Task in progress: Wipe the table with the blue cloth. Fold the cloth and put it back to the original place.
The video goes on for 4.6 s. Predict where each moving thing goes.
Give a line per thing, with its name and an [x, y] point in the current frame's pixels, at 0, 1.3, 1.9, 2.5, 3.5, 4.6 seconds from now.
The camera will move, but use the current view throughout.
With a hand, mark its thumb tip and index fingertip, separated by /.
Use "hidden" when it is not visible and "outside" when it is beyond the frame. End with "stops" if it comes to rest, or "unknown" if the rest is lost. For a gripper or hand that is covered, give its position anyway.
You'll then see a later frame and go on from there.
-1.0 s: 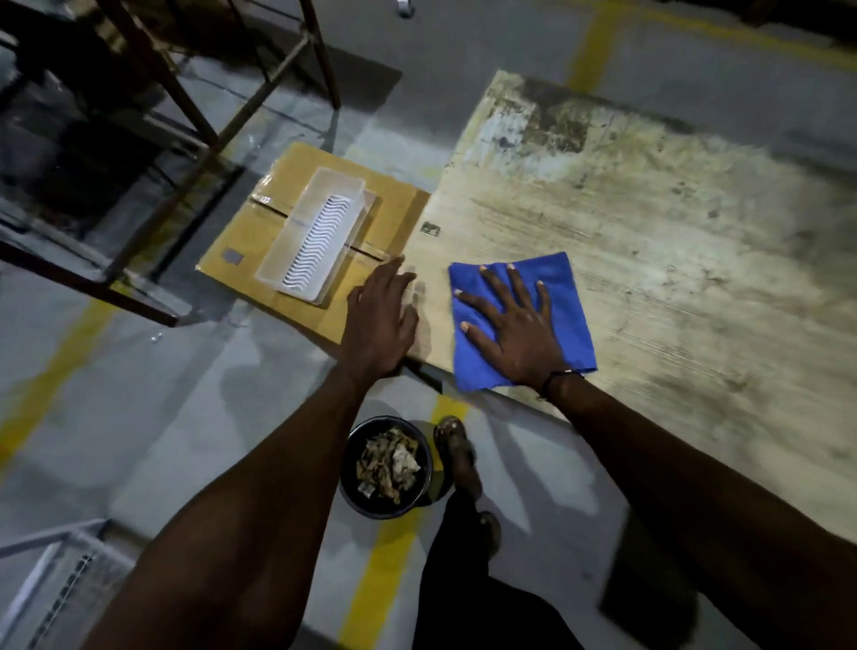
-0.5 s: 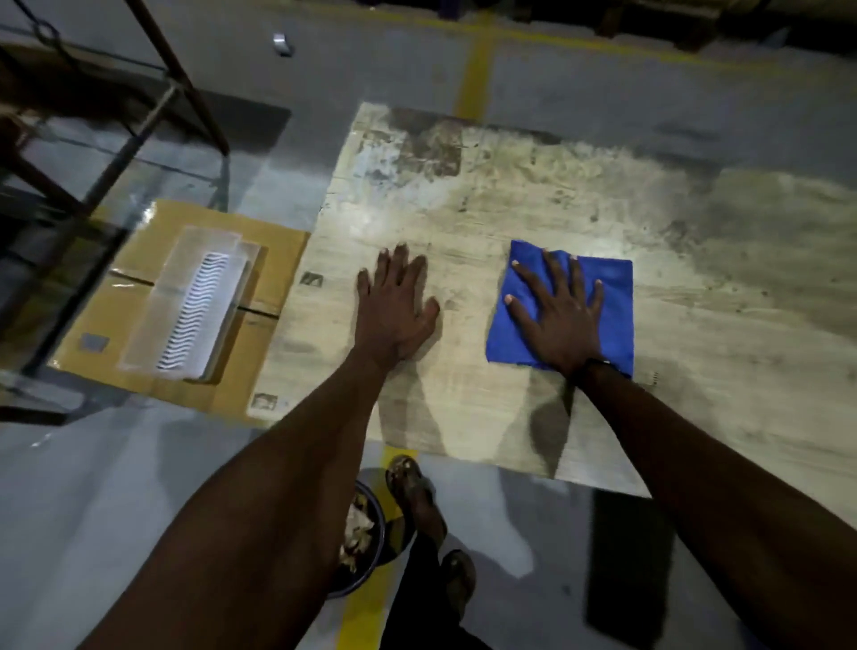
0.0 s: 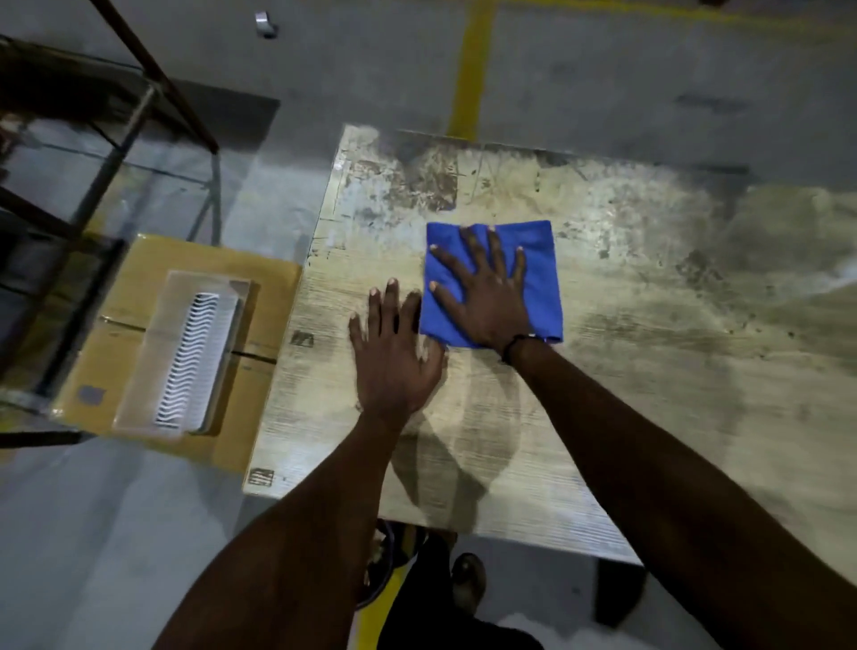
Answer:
blue cloth: [491, 284] [754, 365] [668, 500] [653, 505] outside hidden
left hand: [435, 341]/[411, 294] [559, 350]/[544, 302] [556, 375]/[546, 336] [628, 458]/[620, 423] outside unknown
right hand: [437, 287]/[442, 249] [699, 345]/[715, 309] [607, 484]/[620, 435] [724, 487]/[713, 458] outside unknown

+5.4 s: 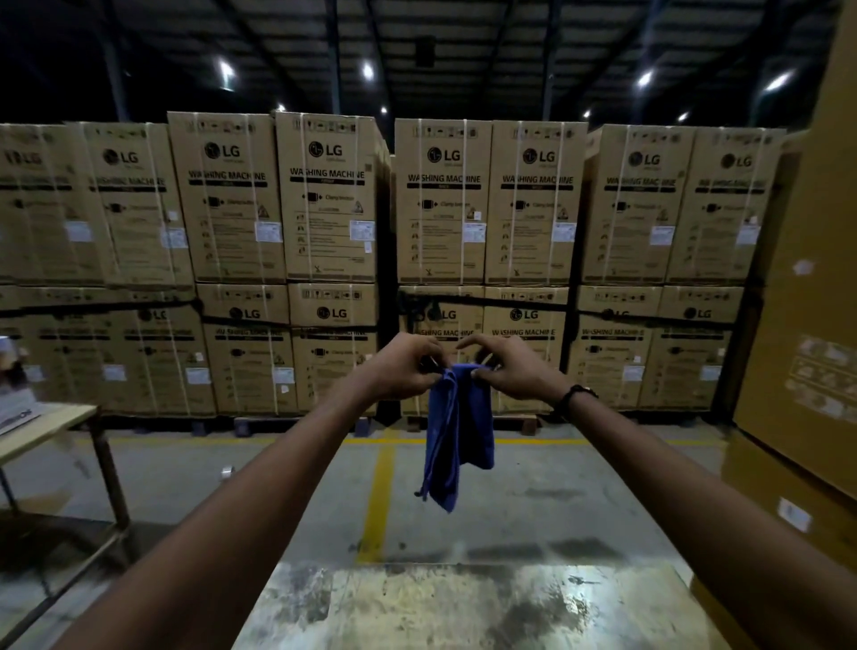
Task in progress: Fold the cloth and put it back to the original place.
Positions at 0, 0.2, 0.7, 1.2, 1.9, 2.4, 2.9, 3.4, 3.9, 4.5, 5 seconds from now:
blue cloth: [458, 432] [459, 435] [459, 436] [434, 429] [377, 474] outside outside outside outside outside outside
left hand: [439, 377]/[449, 369] [448, 374]/[455, 368] [459, 378]/[456, 364] [421, 390]/[417, 372] [371, 443]/[365, 432] outside/[282, 581] outside outside outside outside outside
right hand: [476, 371]/[457, 346] [472, 372]/[471, 341] [472, 367]/[476, 341] [443, 386]/[449, 348] [387, 439]/[409, 415] outside/[314, 556] outside outside outside outside outside

